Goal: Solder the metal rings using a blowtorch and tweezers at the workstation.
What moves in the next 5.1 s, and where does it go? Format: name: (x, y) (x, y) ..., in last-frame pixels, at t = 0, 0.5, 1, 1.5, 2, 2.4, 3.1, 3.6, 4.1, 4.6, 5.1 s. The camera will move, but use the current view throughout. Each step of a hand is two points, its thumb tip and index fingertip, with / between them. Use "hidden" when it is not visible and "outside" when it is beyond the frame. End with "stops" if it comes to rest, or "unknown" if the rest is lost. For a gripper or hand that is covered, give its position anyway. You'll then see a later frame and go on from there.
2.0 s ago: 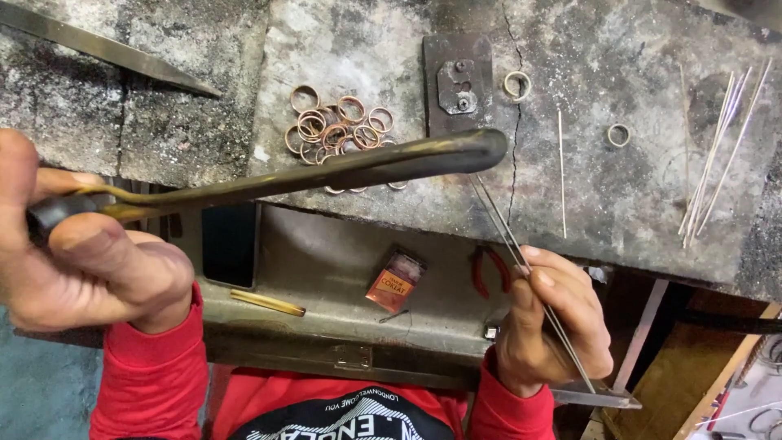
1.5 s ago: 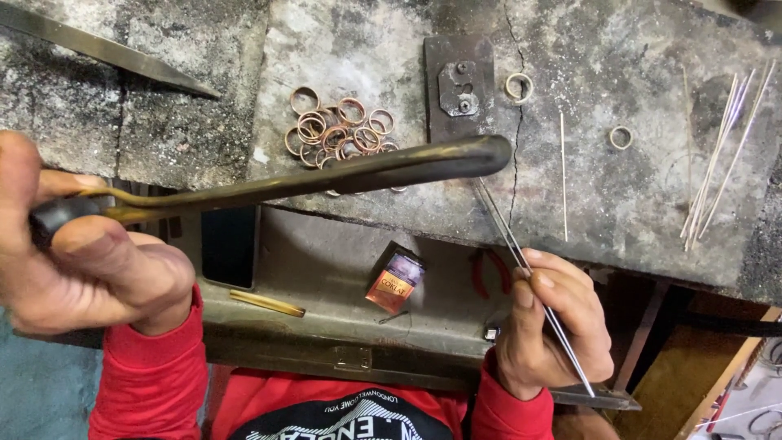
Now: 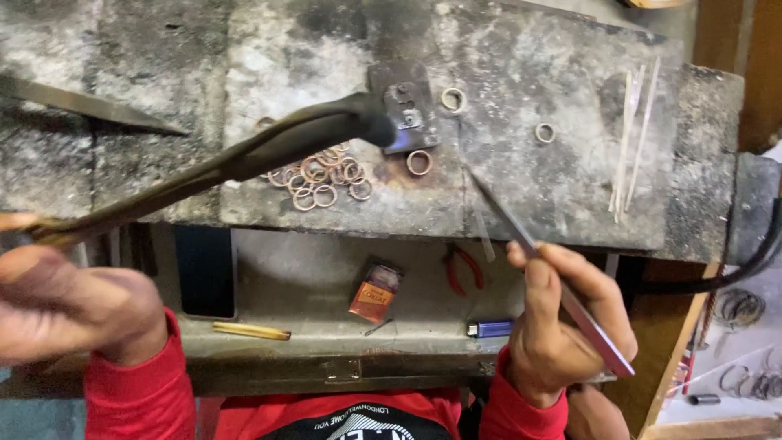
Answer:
brass blowtorch with black nozzle: (210, 175) (213, 172) (258, 200) (252, 204) (254, 201) (251, 197) (255, 201) (256, 204) (255, 204) (217, 170) (199, 176)
long steel tweezers: (550, 274) (520, 262) (531, 247) (535, 240) (533, 238) (529, 236) (527, 233) (527, 233) (537, 238) (584, 247) (490, 273)
thin silver solder wire: (478, 211) (422, 223) (433, 237) (437, 233) (441, 235) (433, 231) (433, 232) (434, 232) (448, 234) (493, 187) (490, 168)
left hand: (8, 267)/(51, 250) (31, 246)/outside (92, 253)/outside (78, 259)/outside (82, 257)/outside (76, 254)/outside (79, 256)/outside (79, 258)/outside (71, 258)/outside (33, 249)/(30, 209) outside
right hand: (546, 257)/(555, 249) (518, 257)/(529, 252) (536, 239)/(538, 243) (540, 233)/(543, 234) (540, 231)/(540, 234) (536, 230)/(536, 231) (532, 227)/(534, 230) (532, 226)/(533, 226) (547, 235)/(548, 232) (575, 230)/(589, 233) (471, 256)/(486, 248)

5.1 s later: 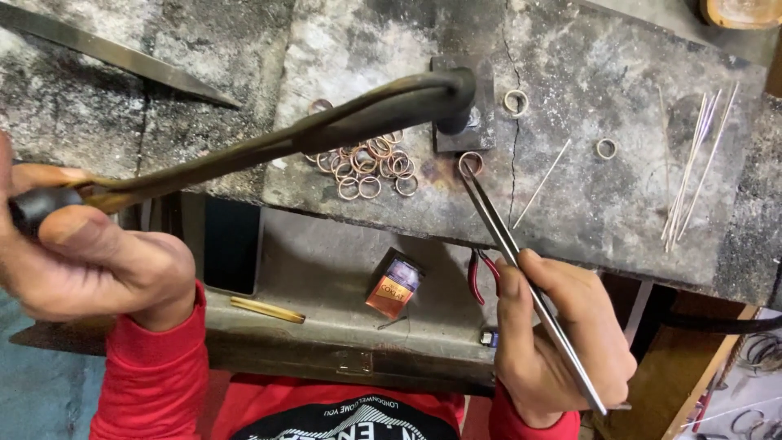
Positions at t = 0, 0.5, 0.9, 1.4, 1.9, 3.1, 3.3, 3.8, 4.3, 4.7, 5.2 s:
brass blowtorch with black nozzle: (250, 153) (266, 156) (287, 180) (267, 175) (253, 171) (300, 193) stops
long steel tweezers: (534, 290) (559, 264) (556, 290) (612, 299) (593, 286) (571, 264) (572, 264) (572, 262) (571, 259) (570, 255) (656, 278)
thin silver solder wire: (541, 183) (541, 183) (541, 183) (541, 183) (558, 195) (463, 239) (463, 242) (466, 240) (465, 238) (464, 231) (575, 159)
left hand: (52, 226)/(45, 165) (73, 221)/(8, 133) (110, 222)/(47, 131) (87, 226)/(89, 176) (70, 230)/(112, 242) (123, 236)/(47, 146) (119, 240)/(49, 149) (119, 237)/(52, 144) (126, 235)/(57, 143) (124, 235)/(52, 142) (120, 238)/(58, 144)
right hand: (516, 269)/(533, 263) (567, 264)/(568, 258) (553, 292)/(570, 286) (606, 288)/(624, 282) (589, 267)/(602, 256) (576, 264)/(577, 260) (579, 263)/(580, 258) (579, 261)/(579, 257) (577, 258)/(578, 253) (576, 253)/(576, 247) (645, 256)/(651, 255)

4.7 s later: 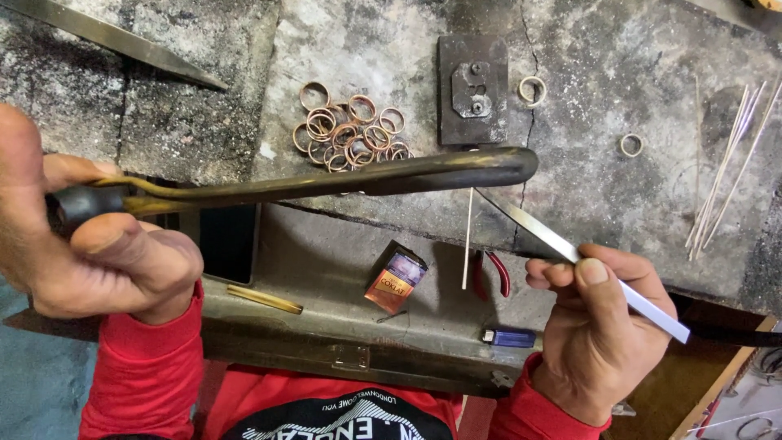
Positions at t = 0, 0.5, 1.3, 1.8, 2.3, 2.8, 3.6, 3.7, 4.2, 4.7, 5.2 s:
brass blowtorch with black nozzle: (293, 187) (292, 190) (290, 185) (288, 195) (294, 197) (293, 196) (293, 195) (291, 196) (290, 194) (292, 194) (280, 160)
long steel tweezers: (582, 262) (676, 292) (550, 292) (539, 293) (544, 294) (542, 294) (540, 294) (539, 294) (544, 294) (545, 293) (573, 283)
thin silver solder wire: (468, 232) (593, 159) stops
left hand: (94, 234)/(17, 131) (89, 238)/(23, 133) (83, 235)/(9, 143) (87, 240)/(13, 149) (91, 242)/(11, 144) (88, 240)/(12, 148) (93, 242)/(15, 148) (90, 240)/(11, 149) (94, 241)/(20, 147) (93, 239)/(23, 148) (93, 228)/(14, 134)
right hand: (588, 260)/(588, 254) (664, 267)/(671, 266) (545, 296)/(561, 284) (534, 295)/(549, 289) (536, 294)/(553, 285) (534, 294)/(552, 286) (533, 294)/(547, 284) (532, 293)/(546, 286) (540, 297)/(558, 291) (542, 298)/(558, 291) (575, 286)/(587, 267)

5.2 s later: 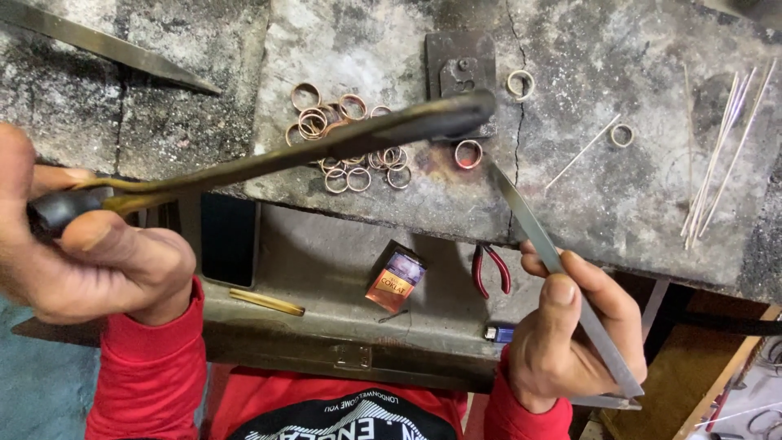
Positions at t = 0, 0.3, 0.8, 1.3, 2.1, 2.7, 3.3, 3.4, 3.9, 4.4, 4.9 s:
brass blowtorch with black nozzle: (269, 163) (268, 151) (275, 153) (284, 170) (304, 163) (310, 172) (305, 173) (308, 175) (285, 183) (292, 212) (255, 161)
long steel tweezers: (563, 276) (544, 287) (559, 290) (527, 284) (520, 272) (526, 282) (528, 289) (530, 291) (525, 286) (522, 291) (597, 276)
copper-coloured ring: (468, 154) (468, 154) (481, 163) (474, 171) (470, 154) (467, 166) (470, 176) (470, 176) (475, 159) (496, 196) (513, 226)
left hand: (85, 231)/(10, 144) (89, 219)/(20, 128) (113, 215)/(47, 114) (107, 230)/(40, 134) (148, 212)/(88, 119) (152, 216)/(92, 127) (147, 220)/(91, 130) (150, 218)/(95, 127) (97, 249)/(27, 165) (92, 271)/(14, 193) (56, 236)/outside
right hand: (565, 279)/(578, 260) (530, 269)/(540, 267) (552, 290)/(581, 285) (519, 290)/(539, 293) (510, 271)/(524, 279) (519, 281)/(531, 285) (522, 292)/(538, 292) (524, 295)/(540, 292) (517, 282)/(531, 292) (518, 292)/(524, 292) (636, 286)/(616, 280)

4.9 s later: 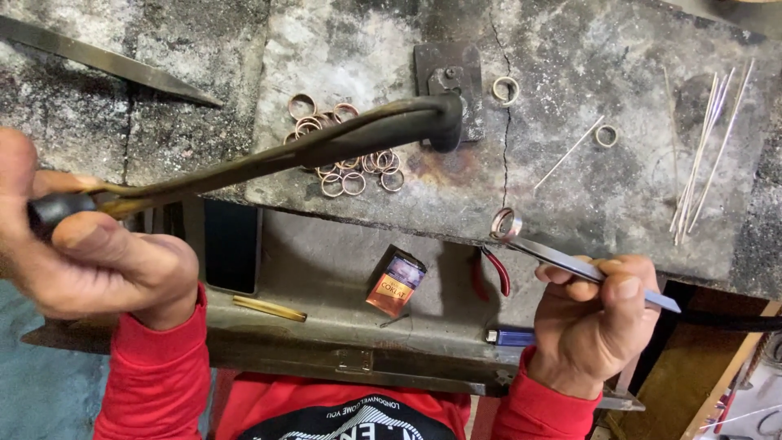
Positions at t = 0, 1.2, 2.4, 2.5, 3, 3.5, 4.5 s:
brass blowtorch with black nozzle: (254, 165) (286, 270) (286, 267) (285, 267) (284, 267) (254, 205) (202, 118)
long steel tweezers: (589, 271) (584, 265) (584, 262) (585, 262) (584, 263) (582, 264) (509, 264)
copper-coloured ring: (506, 225) (486, 204) (486, 199) (486, 201) (485, 201) (485, 203) hidden
left hand: (69, 236)/(16, 149) (59, 323)/(61, 248) (44, 320)/(64, 246) (42, 319)/(66, 244) (41, 322)/(63, 246) (39, 309)/(24, 271) (6, 230)/(45, 197)
right hand: (626, 279)/(608, 274) (604, 270)/(604, 274) (604, 267)/(601, 273) (604, 268)/(601, 274) (601, 268)/(602, 274) (603, 266)/(601, 271) (502, 252)/(513, 247)

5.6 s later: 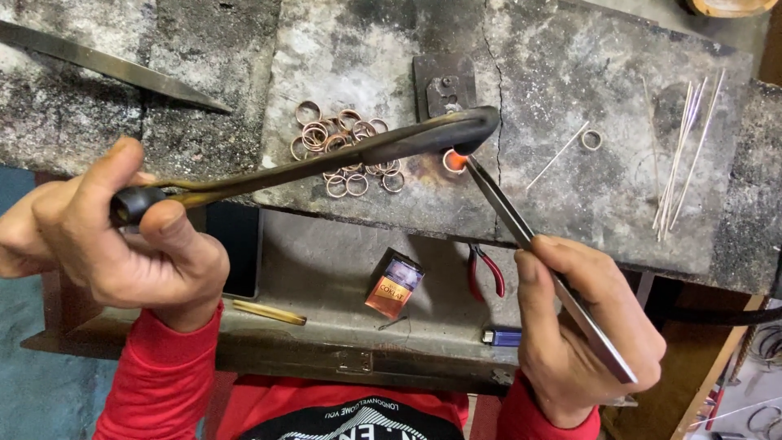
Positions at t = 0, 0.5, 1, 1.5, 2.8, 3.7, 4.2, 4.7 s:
brass blowtorch with black nozzle: (308, 167) (298, 168) (313, 175) (299, 177) (335, 187) (335, 186) (293, 182) (304, 190)
long steel tweezers: (550, 269) (565, 278) (581, 255) (551, 281) (519, 273) (526, 275) (510, 272) (507, 273)
thick pale silver ring: (456, 161) (480, 159) (452, 174) (454, 167) (454, 167) (454, 167) (454, 167) hidden
left hand: (164, 218)/(130, 150) (144, 216)/(118, 164) (178, 219)/(143, 159) (146, 219)/(116, 157) (224, 231)/(175, 181) (220, 229)/(176, 175) (135, 228)/(108, 169) (135, 247)/(108, 177)
right hand: (533, 253)/(553, 249) (564, 278)/(577, 274) (572, 246)/(585, 240) (553, 285)/(561, 280) (517, 280)/(524, 275) (525, 295)/(535, 280) (507, 283)/(516, 280) (502, 278)/(511, 281)

